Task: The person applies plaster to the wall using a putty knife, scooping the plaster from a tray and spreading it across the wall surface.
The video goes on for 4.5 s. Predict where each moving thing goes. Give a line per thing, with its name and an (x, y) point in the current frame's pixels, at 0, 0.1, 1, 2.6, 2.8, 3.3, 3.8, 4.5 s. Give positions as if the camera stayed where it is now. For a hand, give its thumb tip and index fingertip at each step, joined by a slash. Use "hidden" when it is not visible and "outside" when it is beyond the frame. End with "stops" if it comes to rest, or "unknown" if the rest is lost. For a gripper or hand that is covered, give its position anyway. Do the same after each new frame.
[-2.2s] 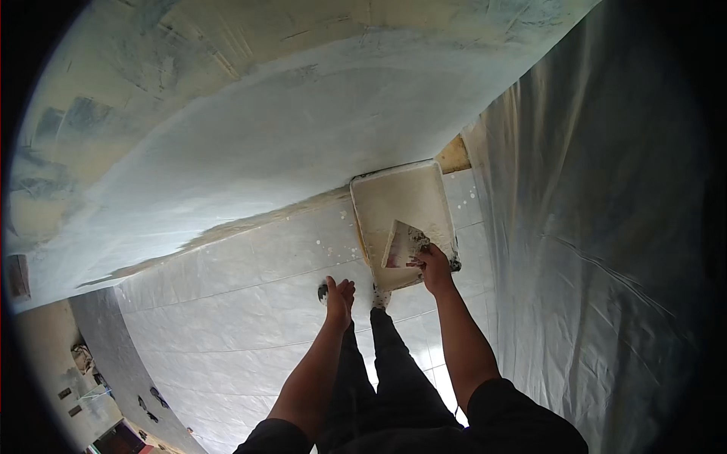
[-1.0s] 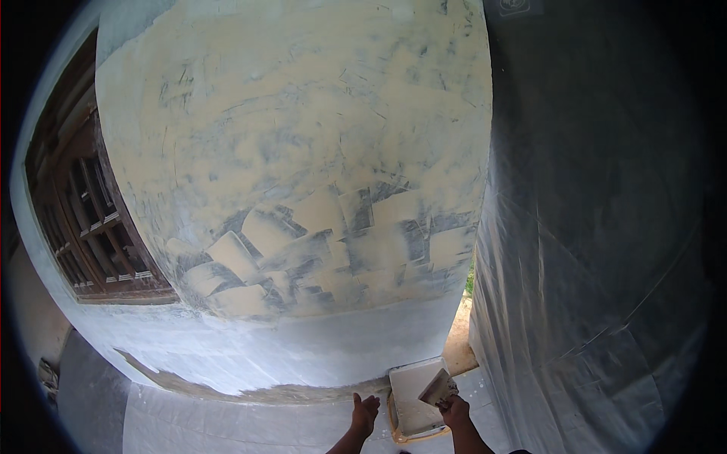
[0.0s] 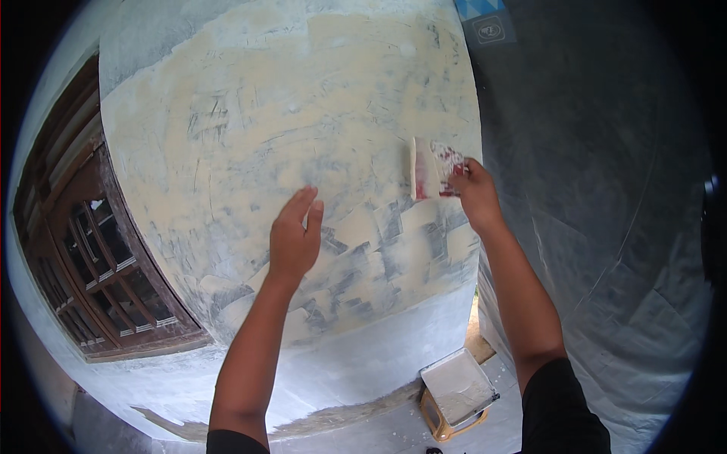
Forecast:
wide red putty knife: (436, 168) (416, 120) (374, 106) (397, 179) (400, 87) (395, 158) (381, 195) (406, 144)
left hand: (318, 203)/(314, 191) (304, 164)/(293, 150) (282, 131)/(272, 120) (279, 142)/(270, 122) stops
right hand: (453, 177)/(448, 170) (435, 127)/(429, 121) (386, 135)/(377, 114) (423, 187)/(409, 173) (429, 113)/(417, 97) (415, 173)/(407, 155) (399, 209)/(387, 194) (431, 165)/(420, 146)

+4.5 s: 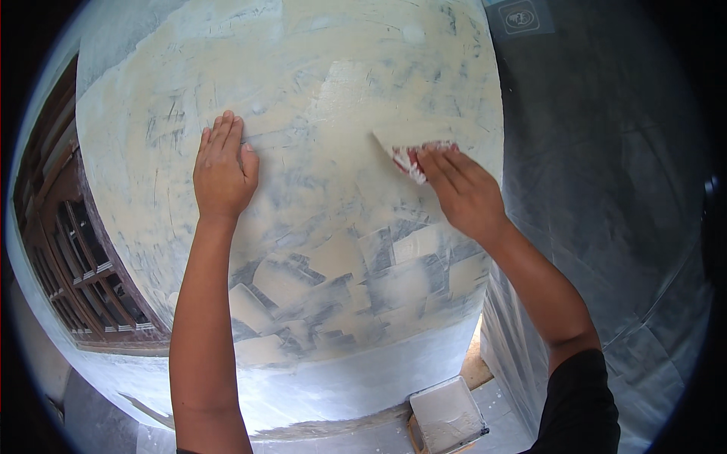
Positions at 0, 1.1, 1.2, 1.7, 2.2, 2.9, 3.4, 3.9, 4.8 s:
wide red putty knife: (408, 154) (384, 244) (394, 188) (405, 254) (419, 214) (394, 97) (421, 226) (443, 306) (450, 436)
right hand: (439, 184)/(427, 158) (407, 264)/(391, 247) (420, 222)/(406, 201) (427, 277)/(414, 261) (436, 243)/(426, 222) (423, 132)/(414, 106) (441, 256)/(435, 236) (460, 320)/(455, 310) (455, 438)/(454, 440)

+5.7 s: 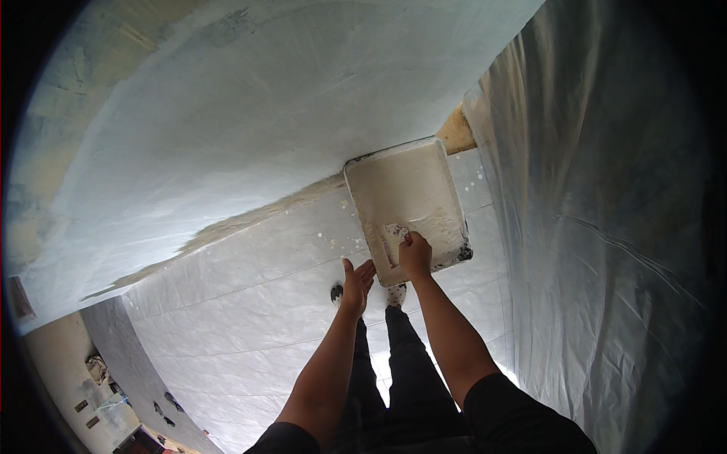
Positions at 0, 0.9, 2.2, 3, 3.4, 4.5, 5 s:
right hand: (406, 239)/(407, 241) (421, 241)/(420, 240) (402, 238)/(403, 237) (400, 242)/(402, 241) (404, 240)/(406, 236) (397, 251)/(401, 247) (404, 247)/(406, 243)

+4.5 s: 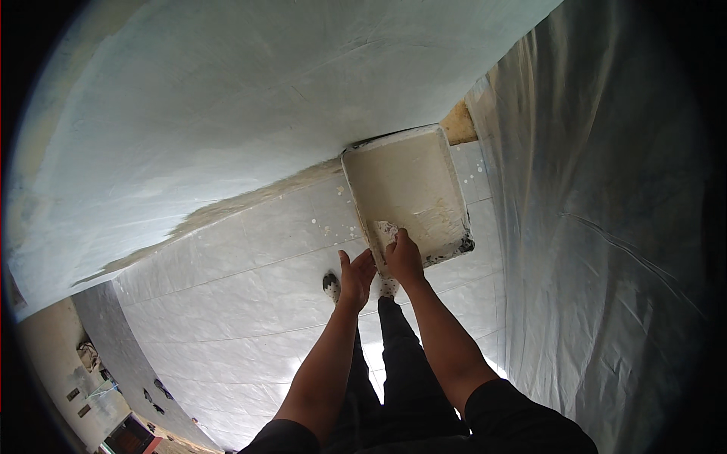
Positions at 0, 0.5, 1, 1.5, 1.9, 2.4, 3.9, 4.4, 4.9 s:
wide red putty knife: (384, 237) (388, 237) (388, 238) (392, 238) (393, 242) (388, 238) (431, 237) (497, 107) hidden
right hand: (395, 241)/(399, 237) (401, 237)/(404, 234) (400, 240)/(404, 236) (404, 242)/(408, 238) (404, 243)/(407, 239) (397, 240)/(401, 237) (445, 242)/(440, 235) (533, 170)/(526, 134) unknown

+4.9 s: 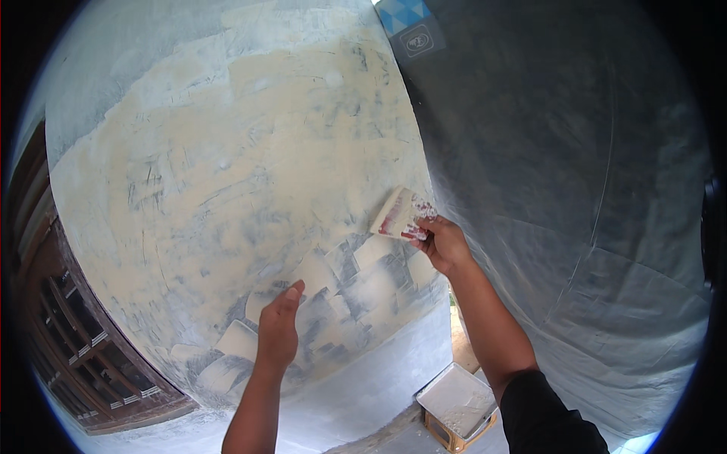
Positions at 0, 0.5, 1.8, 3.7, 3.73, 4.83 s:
wide red putty knife: (403, 216) (370, 27) (363, 44) (383, 150) (381, 138) (382, 129)
left hand: (294, 289)/(302, 285) (238, 101)/(225, 92) (237, 95)/(222, 83) (229, 100)/(221, 84) (226, 102)/(219, 86) unknown
right hand: (422, 220)/(416, 216) (388, 29)/(388, 28) (389, 73)/(379, 58) (406, 164)/(394, 151) (404, 150)/(392, 136) (400, 151)/(391, 131)

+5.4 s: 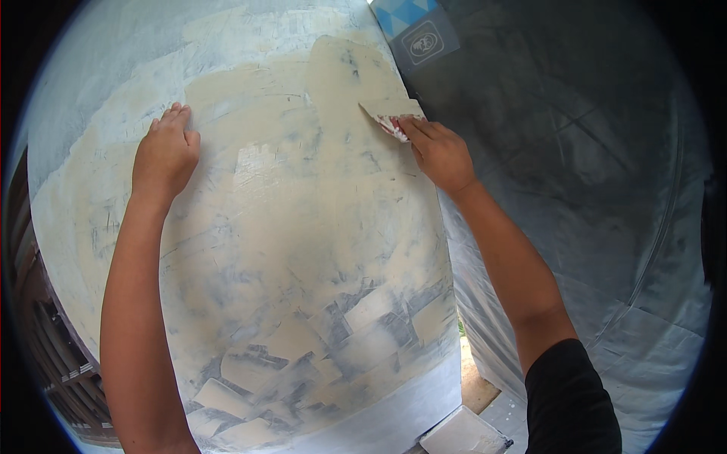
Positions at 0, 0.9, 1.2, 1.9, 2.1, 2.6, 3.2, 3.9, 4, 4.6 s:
wide red putty knife: (391, 118) (394, 164) (363, 162) (374, 261) (405, 297) (445, 393) outside (415, 180) (382, 145) (416, 282)
left hand: (180, 132)/(178, 110) (174, 137)/(174, 115) (177, 135)/(176, 113) (208, 232)/(198, 175) (291, 392)/(267, 352) outside outside (363, 443)/(358, 421) (357, 439)/(350, 416) (333, 443)/(326, 416)
right hand: (418, 144)/(406, 126) (423, 188)/(410, 167) (388, 189)/(374, 162) (398, 285)/(383, 262) (429, 324)/(422, 307) (463, 406)/(457, 398) outside (433, 207)/(426, 192) (408, 169)/(400, 144) (439, 310)/(431, 286)

